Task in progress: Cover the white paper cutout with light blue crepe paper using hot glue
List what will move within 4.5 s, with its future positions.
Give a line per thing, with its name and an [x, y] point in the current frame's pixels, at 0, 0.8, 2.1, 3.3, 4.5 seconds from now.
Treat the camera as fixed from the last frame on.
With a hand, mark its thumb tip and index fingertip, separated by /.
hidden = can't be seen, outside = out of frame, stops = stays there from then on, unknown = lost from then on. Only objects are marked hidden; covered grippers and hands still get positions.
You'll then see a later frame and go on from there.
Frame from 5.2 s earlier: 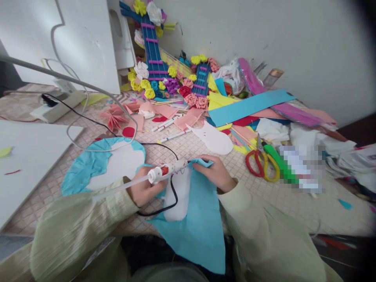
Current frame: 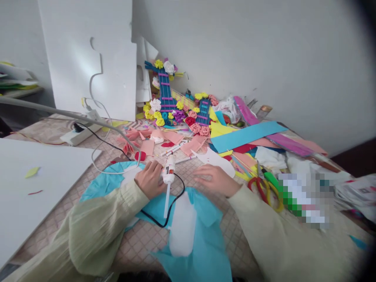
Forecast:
light blue crepe paper sheet: [204, 239] [204, 239] [204, 247] [204, 252] [204, 253]
oblong white paper cutout: [183, 225] [183, 225] [183, 225] [187, 232] [187, 230]
left hand: [166, 177]/[164, 171] [169, 182]/[166, 176] [165, 186]/[167, 171] [190, 231]/[191, 216] [190, 232]/[190, 215]
right hand: [194, 180]/[190, 176] [187, 151]/[182, 151] [190, 191]/[186, 189] [192, 201]/[187, 196] [193, 192]/[186, 194]

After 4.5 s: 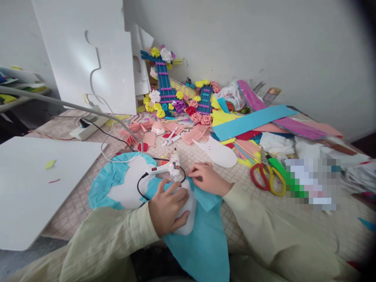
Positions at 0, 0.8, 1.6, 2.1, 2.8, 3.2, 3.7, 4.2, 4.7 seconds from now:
light blue crepe paper sheet: [204, 231] [204, 231] [203, 229] [193, 239] [200, 230] [186, 223] [186, 221] [185, 217] [185, 217]
oblong white paper cutout: [187, 211] [188, 210] [185, 216] [182, 223] [183, 217] [179, 219] stops
left hand: [190, 213]/[190, 199] [190, 213]/[190, 199] [193, 199]/[194, 188] [193, 203]/[193, 192] [184, 192]/[189, 190] [183, 183]/[186, 181] [193, 183]/[191, 178] [187, 176]/[187, 174] [186, 183]/[194, 182]
right hand: [194, 179]/[187, 180] [197, 188]/[190, 179] [208, 186]/[201, 178] [192, 198]/[189, 183] [208, 194]/[201, 191] [196, 209]/[188, 196] [195, 216]/[187, 205] [195, 199]/[195, 185] [194, 198]/[195, 186]

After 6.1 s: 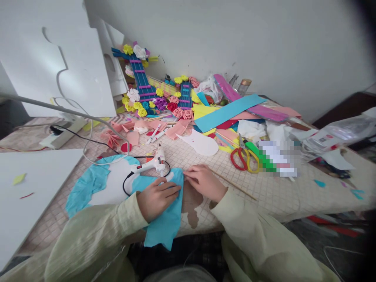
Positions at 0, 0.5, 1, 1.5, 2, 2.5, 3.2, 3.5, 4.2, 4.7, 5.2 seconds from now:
white hot glue gun: [157, 162] [157, 162] [157, 162] [157, 162] [159, 162] [156, 134] [178, 132] [179, 137] [179, 141] stops
light blue crepe paper sheet: [166, 221] [165, 221] [165, 222] [167, 222] [163, 218] [160, 234] [162, 227] [162, 227] [175, 228] [172, 235] [169, 237]
oblong white paper cutout: [169, 179] [168, 178] [168, 179] [168, 181] [169, 184] [167, 205] [167, 208] [167, 207] [175, 194] hidden hidden
left hand: [176, 197]/[180, 196] [177, 200]/[181, 197] [177, 202]/[183, 198] [162, 211]/[174, 188] [146, 169]/[153, 164] [164, 140]/[164, 139] [180, 141]/[180, 137] [180, 144]/[180, 139] [161, 197]/[165, 188] [179, 214]/[191, 201] [171, 208]/[182, 204]
right hand: [187, 177]/[181, 176] [180, 177]/[178, 171] [181, 175]/[179, 172] [182, 177]/[181, 176] [183, 179]/[181, 179] [185, 199]/[183, 195] [184, 202]/[182, 199] [184, 201]/[183, 200] [191, 186]/[189, 184] [192, 185]/[190, 183] [234, 206]/[236, 213]

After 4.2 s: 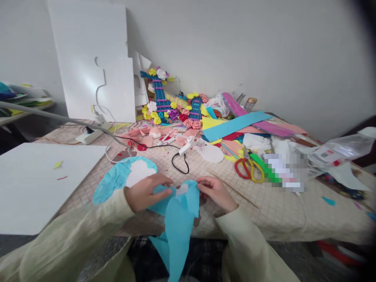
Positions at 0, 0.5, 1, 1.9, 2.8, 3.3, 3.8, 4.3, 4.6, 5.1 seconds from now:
light blue crepe paper sheet: [179, 219] [176, 227] [174, 228] [172, 232] [171, 234] [172, 231] [172, 230] [173, 226] [180, 231] [178, 243]
oblong white paper cutout: [182, 190] hidden hidden [185, 192] [184, 191] [183, 191] [183, 192] [182, 193] [173, 217] [177, 219]
left hand: [170, 189]/[173, 183] [184, 209]/[196, 199] [177, 203]/[187, 201] [180, 212]/[191, 212] [182, 217]/[192, 212] [187, 201]/[196, 195] [185, 202]/[192, 200] [179, 194]/[190, 189] [178, 191]/[188, 188] [179, 195]/[191, 193]
right hand: [196, 185]/[194, 184] [197, 184]/[196, 184] [236, 208]/[237, 217] [196, 201]/[193, 187] [199, 203]/[193, 193] [199, 210]/[192, 198] [202, 202]/[194, 194] [195, 201]/[187, 193] [195, 194]/[191, 190] [202, 195]/[196, 193]

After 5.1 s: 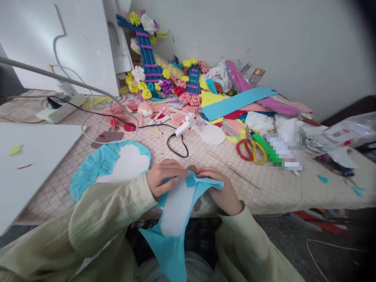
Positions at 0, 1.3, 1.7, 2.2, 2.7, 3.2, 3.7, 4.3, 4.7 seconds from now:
light blue crepe paper sheet: [179, 233] [179, 235] [180, 234] [180, 233] [180, 229] [181, 225] [181, 225] [178, 221] [174, 215]
oblong white paper cutout: [176, 208] [175, 212] [174, 212] [173, 212] [170, 213] [170, 213] [170, 210] [167, 213] hidden
left hand: [178, 182]/[192, 179] [187, 191]/[192, 184] [184, 189]/[189, 188] [183, 188]/[188, 189] [184, 188]/[191, 187] [185, 180]/[187, 177] [185, 173]/[192, 172] [187, 172]/[191, 172] [176, 168]/[185, 168]
right hand: [202, 180]/[197, 179] [201, 180]/[197, 175] [200, 180]/[196, 180] [203, 180]/[197, 176] [199, 177]/[195, 174] [201, 184]/[197, 182] [202, 184]/[199, 179] [204, 187]/[198, 179] [195, 193]/[189, 182]

